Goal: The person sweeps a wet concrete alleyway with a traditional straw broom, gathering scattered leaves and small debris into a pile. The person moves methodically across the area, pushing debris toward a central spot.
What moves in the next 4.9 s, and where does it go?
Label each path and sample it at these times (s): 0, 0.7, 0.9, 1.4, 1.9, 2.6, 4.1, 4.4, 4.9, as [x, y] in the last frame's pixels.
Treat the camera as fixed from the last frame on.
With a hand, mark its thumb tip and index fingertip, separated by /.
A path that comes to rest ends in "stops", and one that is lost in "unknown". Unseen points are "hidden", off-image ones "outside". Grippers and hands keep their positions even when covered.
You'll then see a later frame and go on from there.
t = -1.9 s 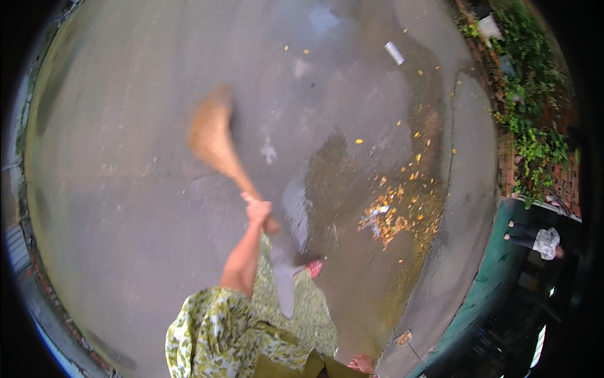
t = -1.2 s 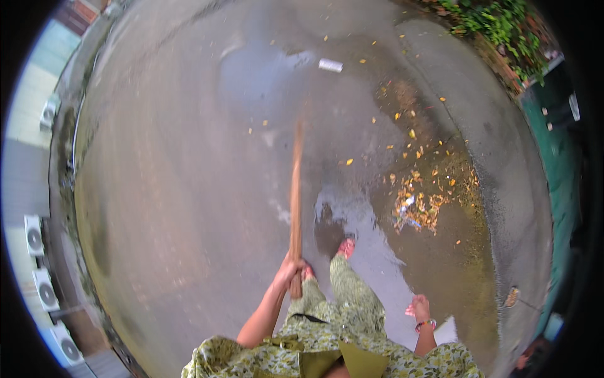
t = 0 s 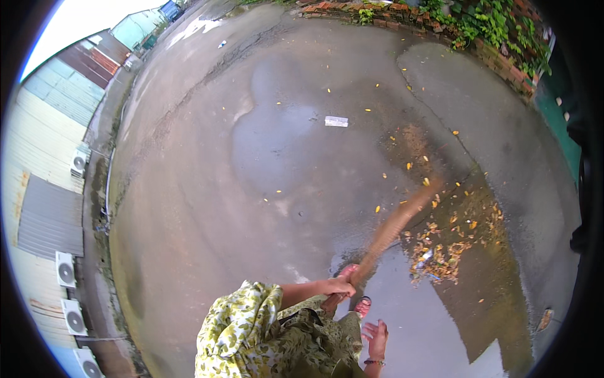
straw broom: [385, 236] [407, 316] [391, 264] [411, 293] [423, 261] [404, 325] [478, 363] [478, 304] [512, 310]
pile of yellow leaves and debris: [436, 255] [436, 255] [448, 257] [384, 176] stops
left hand: [355, 290]/[353, 291] [363, 304]/[363, 304] [338, 282]/[341, 278] [348, 325]/[352, 315] [379, 280]/[379, 279] [358, 326]/[356, 325] [412, 272]/[408, 269] [400, 291]/[396, 287] [419, 283]/[418, 274]
right hand: [382, 324]/[377, 321] [361, 297]/[359, 299] [343, 264]/[344, 271] [361, 304]/[364, 307] [380, 265]/[383, 271] [366, 313]/[363, 316] [462, 356]/[461, 357] [444, 318]/[442, 322] [482, 344]/[481, 342]

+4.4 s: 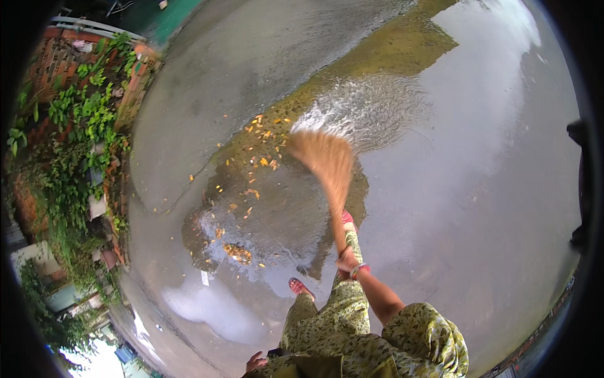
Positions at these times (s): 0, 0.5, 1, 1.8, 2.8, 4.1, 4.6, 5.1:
straw broom: [334, 184] [326, 162] [315, 124] [253, 122] [222, 191] [205, 183] [203, 126] [199, 170]
left hand: [265, 353]/[266, 349] [261, 338]/[259, 330] [302, 361]/[302, 354] [307, 349]/[306, 343] [265, 329]/[264, 323] [232, 275]/[243, 274] [227, 132]/[228, 136] [225, 166]/[226, 168]
right hand: [335, 257]/[344, 251] [364, 235]/[366, 224] [320, 176]/[321, 177] [276, 171]/[278, 170] [254, 231]/[256, 231] [229, 211]/[235, 205] [212, 166]/[216, 165] [218, 179]/[224, 175]

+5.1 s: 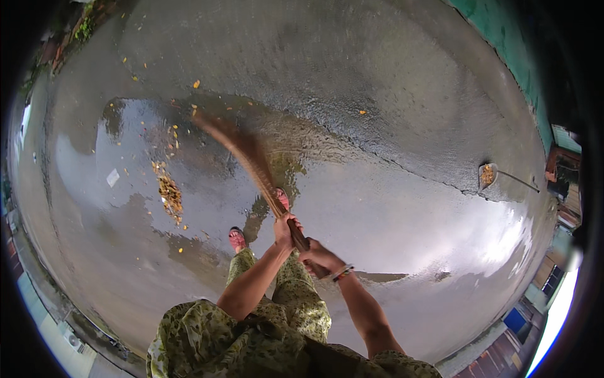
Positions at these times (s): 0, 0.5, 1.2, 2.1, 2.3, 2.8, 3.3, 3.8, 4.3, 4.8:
straw broom: [261, 178] [358, 170] [301, 180] [199, 179] [168, 192] [173, 168] [158, 176] [138, 140] [135, 165] [128, 158]
left hand: [296, 218]/[295, 220] [362, 218]/[360, 221] [315, 235]/[315, 239] [229, 206]/[226, 200] [213, 202]/[200, 201] [208, 186]/[202, 183] [187, 193]/[185, 191] [155, 156]/[158, 151] [159, 194]/[164, 185] [154, 183]/[157, 177]
right hand: [301, 261]/[303, 252] [343, 252]/[346, 249] [303, 274]/[304, 268] [219, 247]/[224, 247] [211, 246]/[215, 244] [204, 231]/[208, 227] [180, 232]/[184, 230] [154, 192]/[159, 192] [148, 235]/[151, 238] [137, 231]/[141, 232]

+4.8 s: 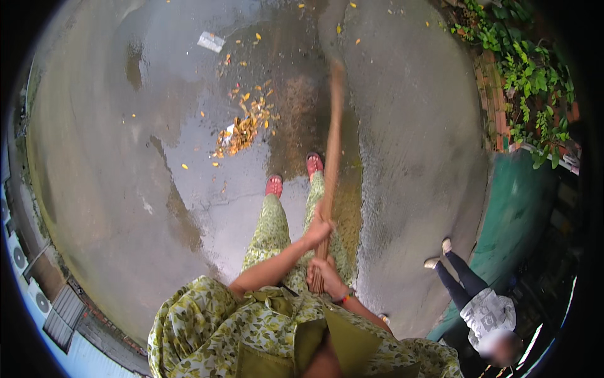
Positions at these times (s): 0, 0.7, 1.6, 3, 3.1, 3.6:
straw broom: [332, 170] [360, 148] [433, 119] [357, 4] [353, 5] [353, 18]
left hand: [334, 225]/[322, 202] [358, 207]/[345, 182] [427, 149]/[417, 134] [367, 36]/[346, 30] [365, 36]/[344, 31] [367, 47]/[346, 42]
right hand: [312, 258]/[312, 260] [335, 238]/[336, 232] [411, 152]/[411, 155] [371, 30]/[373, 33] [370, 31]/[372, 35] [366, 50]/[367, 54]

